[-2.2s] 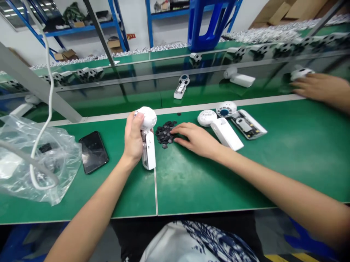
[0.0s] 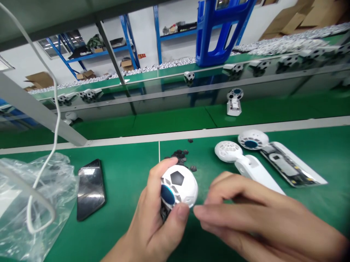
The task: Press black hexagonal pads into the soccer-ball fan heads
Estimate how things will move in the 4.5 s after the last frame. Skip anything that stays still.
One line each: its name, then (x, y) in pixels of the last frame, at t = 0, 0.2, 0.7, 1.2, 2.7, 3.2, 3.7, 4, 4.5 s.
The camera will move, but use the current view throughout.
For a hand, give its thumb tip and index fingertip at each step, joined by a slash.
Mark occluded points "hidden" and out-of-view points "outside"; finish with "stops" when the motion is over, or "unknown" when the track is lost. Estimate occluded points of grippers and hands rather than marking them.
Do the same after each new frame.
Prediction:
white soccer-ball handheld fan: (178, 189) (179, 189) (187, 195) (197, 212) (183, 209) (189, 208) (189, 210) (186, 210) (185, 219)
black hexagonal pad: hidden hidden hidden hidden (199, 203) (191, 196) (189, 195) (189, 197) hidden
left hand: (179, 200)/(176, 161) (180, 201)/(176, 163) (194, 206)/(193, 170) unknown
right hand: (207, 217)/(192, 223) (191, 202)/(189, 186) (184, 222)/(178, 161) (186, 231)/(181, 172) (211, 211)/(200, 218) (189, 196)/(199, 205) (187, 193)/(188, 170) (189, 196)/(180, 165) (185, 215)/(183, 173)

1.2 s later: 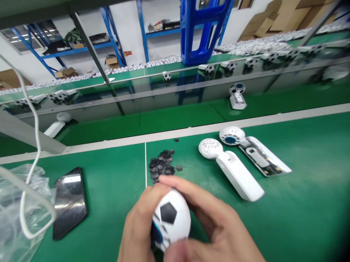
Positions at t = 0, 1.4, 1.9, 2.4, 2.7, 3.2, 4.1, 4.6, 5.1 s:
white soccer-ball handheld fan: (171, 220) (161, 215) (169, 213) (169, 215) (166, 215) (166, 224) (159, 212) (185, 108) (185, 108)
white soccer-ball handheld fan: (57, 124) (57, 124) (57, 124) (57, 124) (57, 124) (57, 124) (57, 124) (57, 124) (94, 129)
black hexagonal pad: hidden (178, 207) (170, 200) (169, 198) (170, 200) hidden hidden hidden hidden
right hand: (164, 239)/(160, 176) (190, 213)/(178, 223) (168, 200)/(178, 208) (167, 197)/(169, 172) (169, 199)/(162, 167) (164, 220)/(165, 175) (149, 188)/(143, 150) (132, 119)/(131, 113) (117, 124)/(121, 120)

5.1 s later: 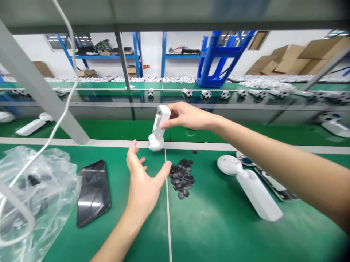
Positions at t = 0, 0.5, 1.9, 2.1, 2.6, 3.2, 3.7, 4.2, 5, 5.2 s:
white soccer-ball handheld fan: (159, 128) (181, 169) (214, 170) (214, 169) (220, 172) (183, 157) (183, 161) (190, 171) (190, 172) (193, 175)
black hexagonal pad: hidden hidden hidden hidden hidden hidden hidden (213, 200) (206, 202) hidden
left hand: (170, 159)/(143, 143) (182, 168)/(186, 173) (205, 195)/(202, 178) (205, 195)/(201, 179) (216, 196)/(204, 184) (194, 177)/(184, 169) (195, 177)/(167, 148) (200, 198)/(204, 180) (207, 206)/(215, 184) (215, 222)/(218, 196)
right hand: (157, 127)/(156, 124) (188, 153)/(189, 147) (204, 197)/(200, 179) (204, 197)/(190, 177) (201, 199)/(191, 189) (196, 183)/(190, 180) (203, 177)/(194, 173) (222, 207)/(219, 207) (204, 207)/(205, 172) (204, 212)/(196, 175)

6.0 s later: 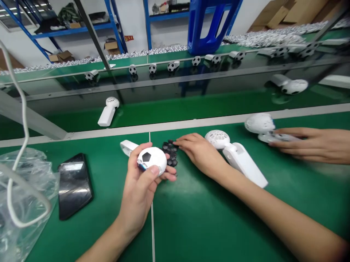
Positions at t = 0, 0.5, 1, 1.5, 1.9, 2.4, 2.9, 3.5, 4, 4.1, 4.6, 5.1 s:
white soccer-ball handheld fan: (147, 158) (146, 159) (153, 159) (155, 164) (155, 155) (139, 169) (147, 180) (154, 173) hidden hidden hidden (155, 200)
black hexagonal pad: hidden (177, 165) (173, 175) (163, 168) (155, 162) hidden hidden hidden hidden hidden hidden hidden
left hand: (159, 161)/(150, 145) (162, 164)/(157, 148) (169, 171)/(163, 150) (182, 181)/(168, 157) (172, 172)/(153, 141) (127, 164)/(134, 151) (148, 152)/(146, 143) (167, 180)/(165, 149) (183, 180)/(178, 151) (187, 181)/(181, 154) (201, 191)/(185, 165) (150, 152)/(157, 149)
right hand: (181, 145)/(172, 145) (181, 168)/(174, 161) (172, 175)/(173, 157) (162, 185)/(159, 155) (184, 151)/(178, 144) (177, 167)/(176, 167) (183, 164)/(179, 165) (201, 190)/(188, 199) (185, 185)/(177, 178) (182, 185)/(177, 163) (171, 199)/(162, 160) (178, 174)/(173, 173)

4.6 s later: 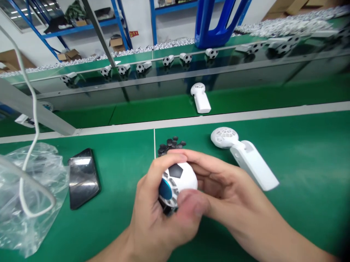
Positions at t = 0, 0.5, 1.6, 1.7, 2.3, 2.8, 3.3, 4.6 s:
white soccer-ball handheld fan: (178, 186) (158, 192) (178, 198) (177, 199) (171, 208) (183, 97) (241, 71) (241, 71)
white soccer-ball handheld fan: (246, 157) (246, 157) (246, 157) (246, 157) (246, 157) (246, 157) (233, 161) (152, 148)
left hand: (206, 189)/(190, 162) (154, 150)/(161, 147) (178, 169)/(176, 149) (178, 169)/(177, 150) (197, 184)/(186, 159) (164, 159)/(164, 149) (180, 178)/(184, 151) (172, 159)/(170, 150)
right hand: (175, 195)/(167, 157) (182, 171)/(177, 170) (179, 181)/(179, 159) (178, 180)/(180, 156) (171, 186)/(166, 157) (183, 105)/(174, 96) (214, 159)/(212, 131) (200, 179)/(189, 171)

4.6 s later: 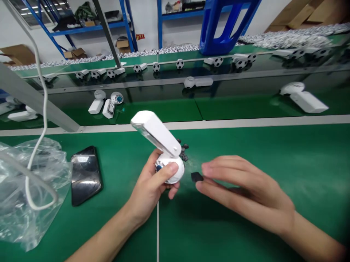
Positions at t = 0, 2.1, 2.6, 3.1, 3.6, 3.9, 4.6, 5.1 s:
white soccer-ball handheld fan: (161, 148) (189, 206) (158, 141) (162, 147) (165, 149) (171, 150) (148, 145) (159, 143)
black hexagonal pad: (197, 177) hidden (161, 154) (169, 157) (175, 161) (179, 165) hidden hidden
black hexagonal pad: hidden hidden hidden (192, 168) (187, 176) hidden hidden hidden
left hand: (179, 160)/(175, 151) (188, 186)/(181, 171) (179, 162)/(168, 148) (179, 167)/(173, 155) (187, 173)/(180, 155) (190, 182)/(184, 158) (146, 138)/(153, 144) (147, 139)/(150, 130)
right hand: (204, 181)/(195, 172) (181, 192)/(176, 167) (190, 152)/(183, 146) (193, 167)/(192, 163) (186, 176)/(186, 167) (183, 184)/(172, 152) (194, 158)/(186, 152) (194, 161)/(187, 163)

